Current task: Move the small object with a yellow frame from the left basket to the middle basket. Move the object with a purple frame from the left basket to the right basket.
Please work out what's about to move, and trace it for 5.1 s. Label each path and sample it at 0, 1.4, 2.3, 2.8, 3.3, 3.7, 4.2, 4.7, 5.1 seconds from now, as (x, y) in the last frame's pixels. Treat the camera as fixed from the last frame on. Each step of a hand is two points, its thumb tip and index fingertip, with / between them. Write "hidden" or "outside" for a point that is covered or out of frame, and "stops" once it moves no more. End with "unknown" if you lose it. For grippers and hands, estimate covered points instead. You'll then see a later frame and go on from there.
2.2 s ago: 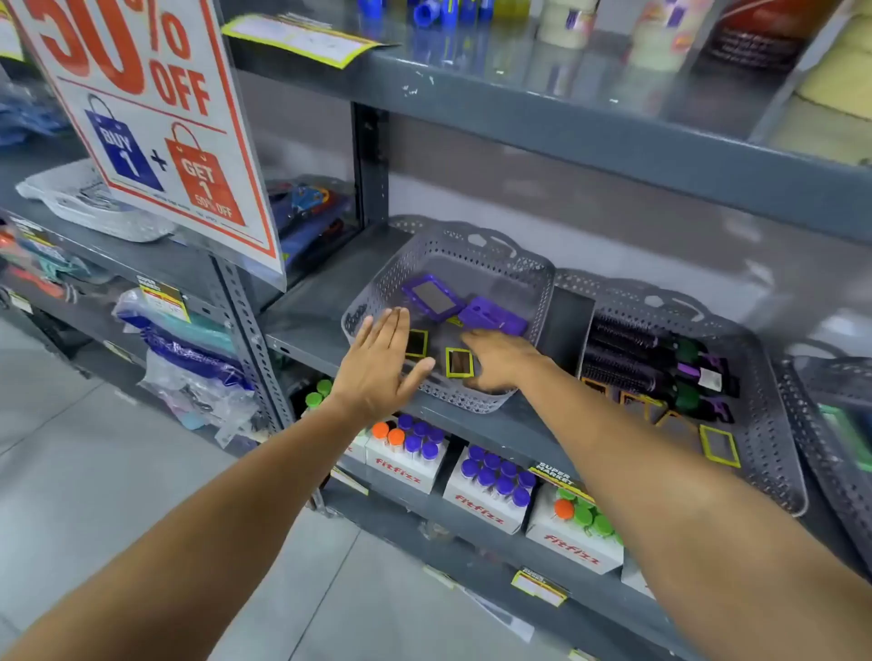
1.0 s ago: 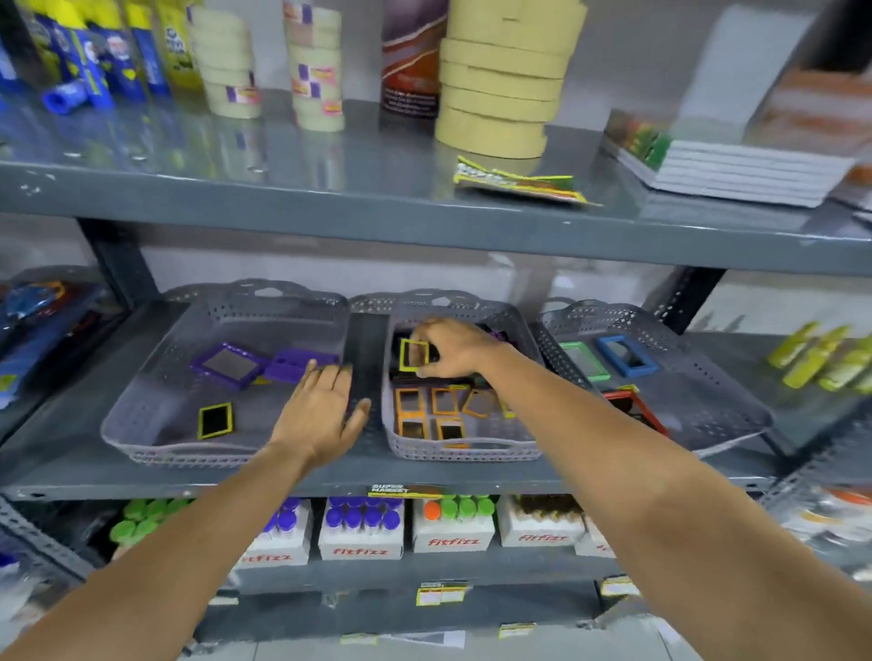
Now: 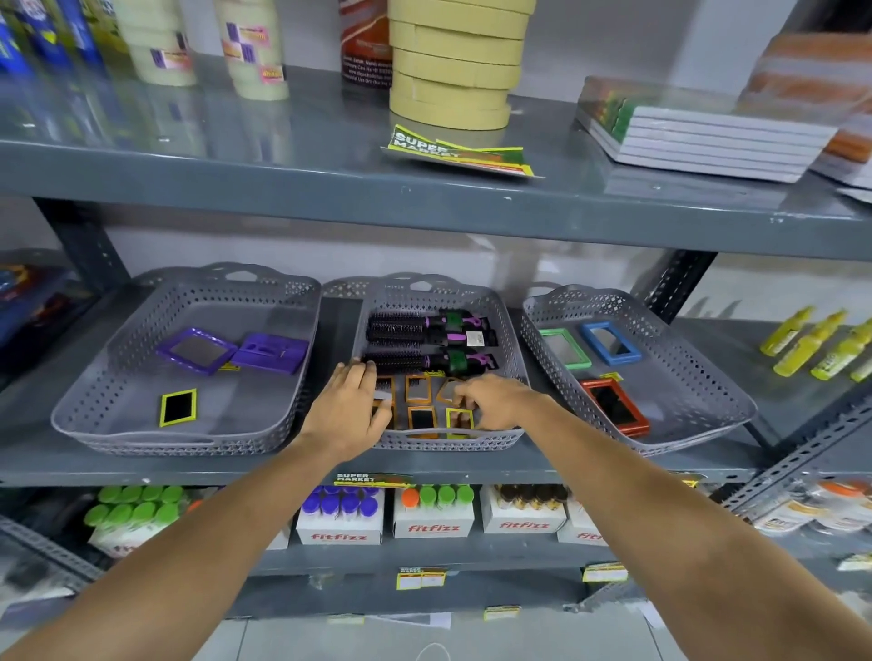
small yellow-framed mirror: (178, 406) (177, 406) (407, 331) (496, 414) (495, 421) stops
purple-framed mirror: (198, 350) (198, 350) (198, 350) (198, 350) (198, 350) (198, 350) (198, 350) (182, 348) (228, 304)
left hand: (385, 397)/(368, 363) (102, 434)/(85, 404) (344, 381)/(335, 339) (404, 396)/(391, 355) (404, 396)/(386, 356) (289, 378)/(262, 339) (148, 401)/(120, 375) (143, 409)/(121, 381) (153, 400)/(128, 360)
right hand: (481, 422)/(460, 406) (185, 427)/(187, 397) (406, 354)/(413, 342) (510, 426)/(500, 405) (505, 423)/(506, 415) (395, 349)/(423, 338) (194, 369)/(225, 332) (184, 377)/(203, 353) (234, 331)/(248, 313)

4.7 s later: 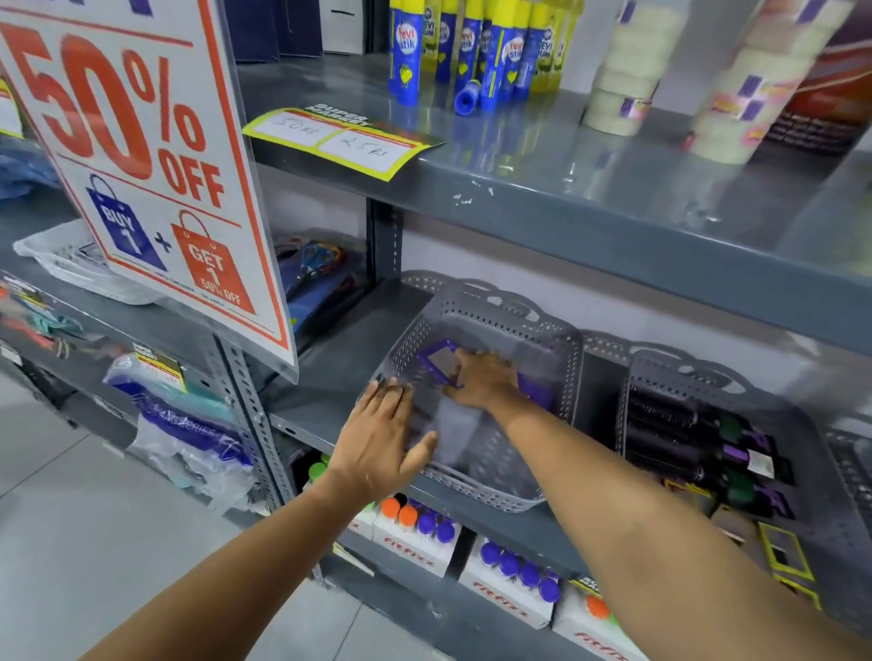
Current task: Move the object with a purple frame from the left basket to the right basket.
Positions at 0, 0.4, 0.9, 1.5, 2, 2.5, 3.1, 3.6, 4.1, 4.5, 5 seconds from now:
purple-framed mirror: (441, 361) (510, 340) outside outside outside outside stops
purple-framed mirror: (535, 393) (535, 393) (535, 393) (535, 393) (535, 393) (535, 393) (535, 393) (502, 384) (499, 387) (628, 350) outside
left hand: (431, 428)/(407, 386) (451, 428)/(422, 370) outside/(782, 502) outside outside outside (606, 480)/(566, 410) (488, 468)/(451, 427) (484, 465)/(449, 414) (629, 518)/(573, 459) outside
right hand: (439, 392)/(457, 372) (510, 370)/(523, 353) outside outside outside outside (669, 415)/(692, 393) (500, 401)/(519, 385) (512, 411)/(517, 389) (655, 360)/(659, 358) outside

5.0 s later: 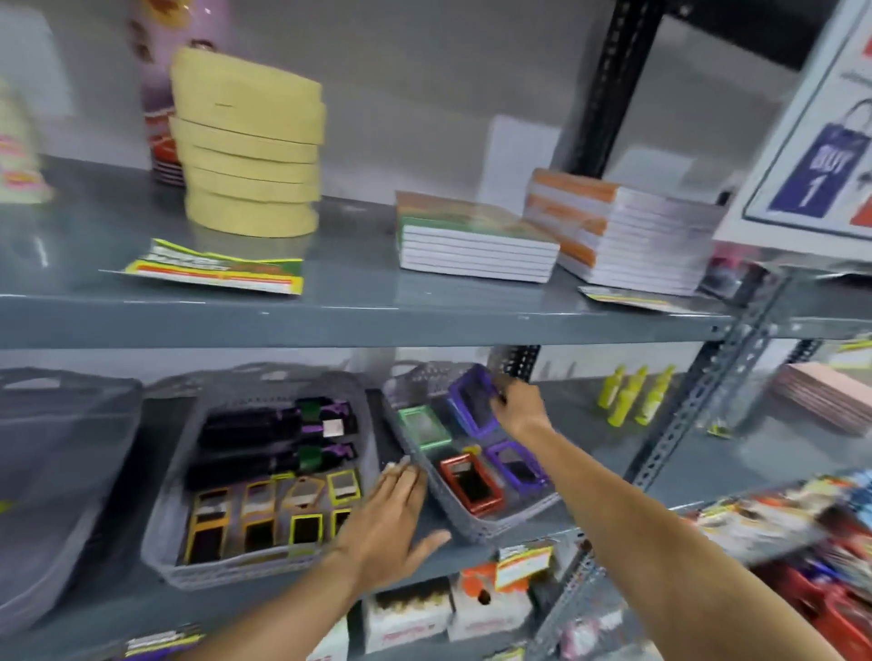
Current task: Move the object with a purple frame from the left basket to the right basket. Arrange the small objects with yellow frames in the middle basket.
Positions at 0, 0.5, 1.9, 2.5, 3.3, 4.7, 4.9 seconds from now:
purple-framed mirror: (476, 401) (519, 453) (523, 467) (524, 474) stops
grey perforated plastic basket: (470, 450) (470, 450) (470, 450) (487, 450) (491, 447) (481, 442) (481, 442)
left hand: (446, 523)/(412, 490) (512, 524)/(479, 466) (506, 522)/(475, 467) (487, 519)/(468, 469) (468, 509)/(459, 461) (206, 478)/(184, 453) (208, 478)/(185, 451)
right hand: (496, 400)/(495, 397) (545, 444)/(538, 440) (517, 438)/(540, 421) (579, 474)/(566, 443) (562, 468)/(559, 443) (292, 504)/(305, 492) (299, 507)/(301, 499)

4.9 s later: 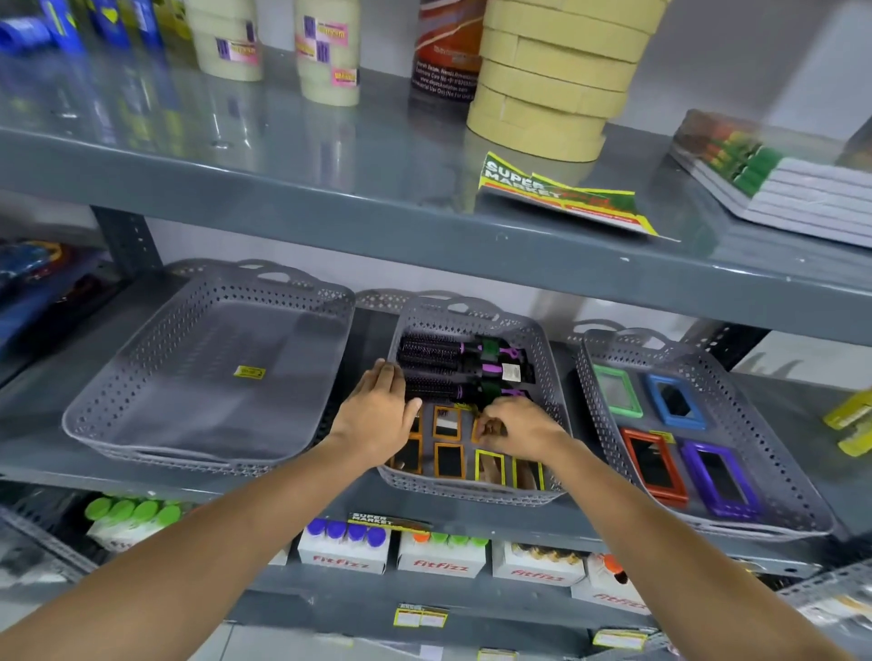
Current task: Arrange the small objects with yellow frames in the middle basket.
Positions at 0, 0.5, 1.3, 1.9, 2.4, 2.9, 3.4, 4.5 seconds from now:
right hand: (481, 441)/(481, 434) (481, 437)/(482, 424) (520, 473)/(534, 453) (528, 479)/(518, 462) (521, 438)/(517, 426) (509, 455)/(517, 438) (512, 473)/(517, 456) (517, 437)/(517, 428)

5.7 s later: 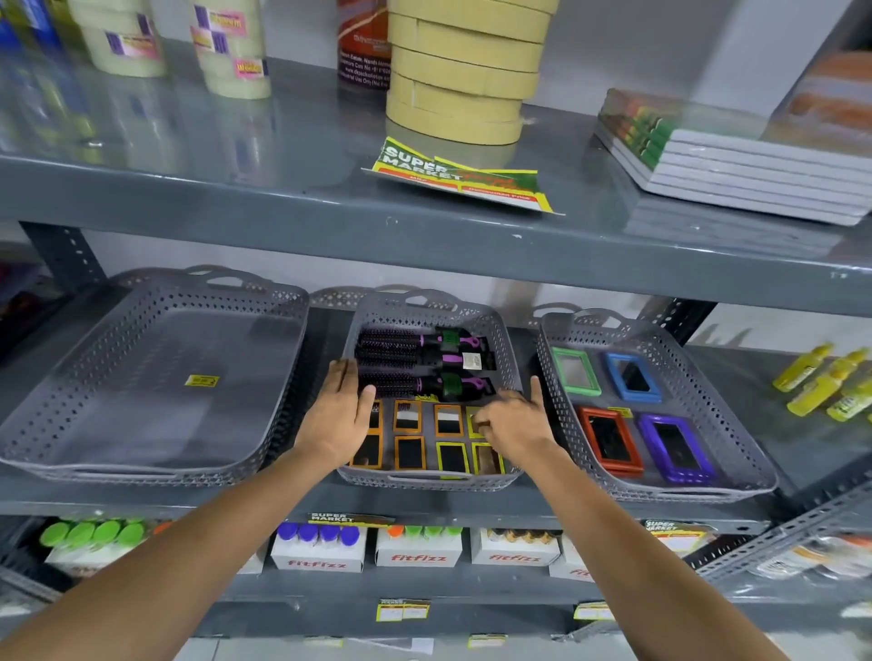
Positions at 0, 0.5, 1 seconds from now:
left hand: (370, 384)/(350, 360) (354, 375)/(343, 357) (354, 381)/(342, 363)
right hand: (485, 425)/(475, 428) (522, 408)/(525, 394) (524, 413)/(527, 398)

